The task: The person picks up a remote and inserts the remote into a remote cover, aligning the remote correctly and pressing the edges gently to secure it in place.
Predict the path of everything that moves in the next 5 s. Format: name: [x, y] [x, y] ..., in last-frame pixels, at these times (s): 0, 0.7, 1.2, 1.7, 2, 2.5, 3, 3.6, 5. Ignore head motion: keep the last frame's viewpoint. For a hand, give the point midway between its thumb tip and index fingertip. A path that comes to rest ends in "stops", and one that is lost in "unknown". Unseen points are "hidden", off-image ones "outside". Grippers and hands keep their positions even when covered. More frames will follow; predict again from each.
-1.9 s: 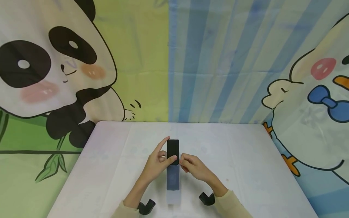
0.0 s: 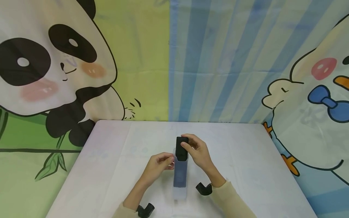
black remote control: [181, 161] [180, 165] [179, 168] [180, 166] [178, 165] [175, 162] [175, 165] [177, 166] [179, 168]
translucent silicone remote cover: [181, 174] [180, 181] [180, 181] [180, 176] [178, 174] [176, 171] [175, 174] [176, 174] [178, 175]
left hand: [173, 159] [171, 161] [169, 157] [172, 158] [174, 151] [171, 146] [174, 149] [177, 151] [173, 152]
right hand: [181, 141] [178, 144] [175, 145] [179, 145] [177, 145] [182, 152] [182, 162] [184, 157] [179, 150]

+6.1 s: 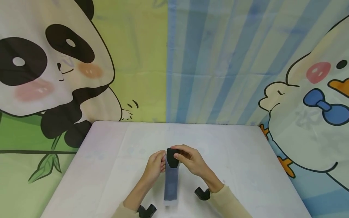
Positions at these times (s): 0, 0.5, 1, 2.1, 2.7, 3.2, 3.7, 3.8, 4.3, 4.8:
left hand: [163, 157] [166, 158] [172, 158] [171, 151] [174, 151] [175, 150] [172, 146] [169, 145] [169, 151] [168, 166]
right hand: [172, 154] [174, 153] [174, 150] [179, 167] [179, 165] [180, 158] [178, 162] [178, 163] [177, 151] [175, 154]

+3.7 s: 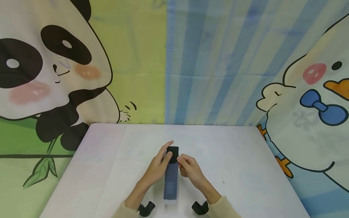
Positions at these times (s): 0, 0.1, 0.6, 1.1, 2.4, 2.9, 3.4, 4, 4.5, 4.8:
black remote control: [172, 172] [172, 172] [172, 174] [176, 178] [174, 176] [174, 173] [172, 175] [172, 179] [172, 182] [172, 177]
left hand: [171, 148] [168, 147] [168, 153] [167, 168] [166, 161] [172, 163] [171, 161] [175, 159] [176, 161] [175, 158]
right hand: [178, 164] [177, 165] [176, 153] [174, 155] [174, 154] [175, 152] [180, 166] [181, 164] [182, 159] [179, 162]

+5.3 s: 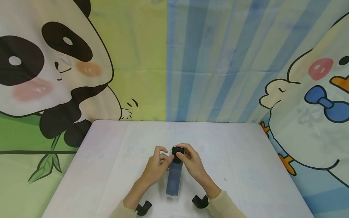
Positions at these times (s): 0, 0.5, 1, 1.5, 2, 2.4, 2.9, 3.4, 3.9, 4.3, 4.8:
black remote control: [175, 171] [177, 174] [176, 174] [175, 175] [179, 173] [178, 176] [175, 178] [177, 165] [175, 167] [175, 166] [176, 163]
translucent silicone remote cover: [174, 174] [177, 178] [175, 178] [175, 178] [179, 176] [178, 178] [175, 179] [176, 169] [176, 169] [175, 169] [175, 164]
left hand: [171, 156] [168, 168] [168, 166] [168, 160] [168, 164] [168, 160] [166, 156] [174, 159] [175, 161] [175, 160] [177, 164]
right hand: [176, 151] [175, 151] [174, 152] [174, 154] [177, 150] [176, 153] [174, 156] [179, 150] [182, 153] [181, 157] [182, 163]

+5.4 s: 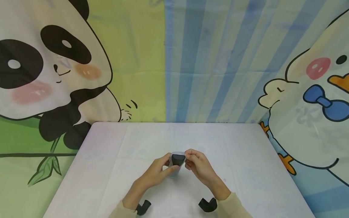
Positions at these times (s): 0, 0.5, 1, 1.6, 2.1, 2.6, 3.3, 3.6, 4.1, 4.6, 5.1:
black remote control: [177, 163] [175, 159] [175, 161] [177, 168] [178, 166] [179, 170] [179, 176] [179, 179] [179, 176] [179, 170] [175, 169]
translucent silicone remote cover: [176, 164] [175, 160] [175, 162] [177, 170] [178, 168] [179, 171] [179, 177] [179, 180] [179, 177] [179, 171] [175, 170]
left hand: [177, 163] [176, 160] [177, 158] [178, 161] [173, 160] [174, 163] [171, 172] [168, 169] [162, 159] [165, 161] [168, 159]
right hand: [184, 157] [186, 152] [183, 154] [180, 150] [178, 154] [178, 155] [177, 163] [177, 162] [176, 162] [175, 157] [174, 157]

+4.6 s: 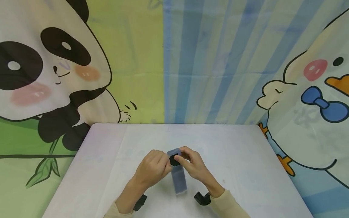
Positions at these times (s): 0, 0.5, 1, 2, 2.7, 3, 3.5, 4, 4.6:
black remote control: [178, 171] [174, 170] [175, 170] [169, 166] [168, 162] [169, 162] [168, 159] [174, 162] [178, 157]
translucent silicone remote cover: [178, 172] [174, 171] [175, 171] [169, 168] [168, 163] [169, 162] [168, 160] [174, 162] [178, 158]
left hand: [164, 162] [167, 160] [176, 163] [169, 155] [169, 153] [169, 153] [168, 151] [167, 154] [170, 168]
right hand: [174, 157] [173, 157] [176, 156] [177, 175] [175, 168] [174, 162] [173, 165] [172, 161] [176, 157]

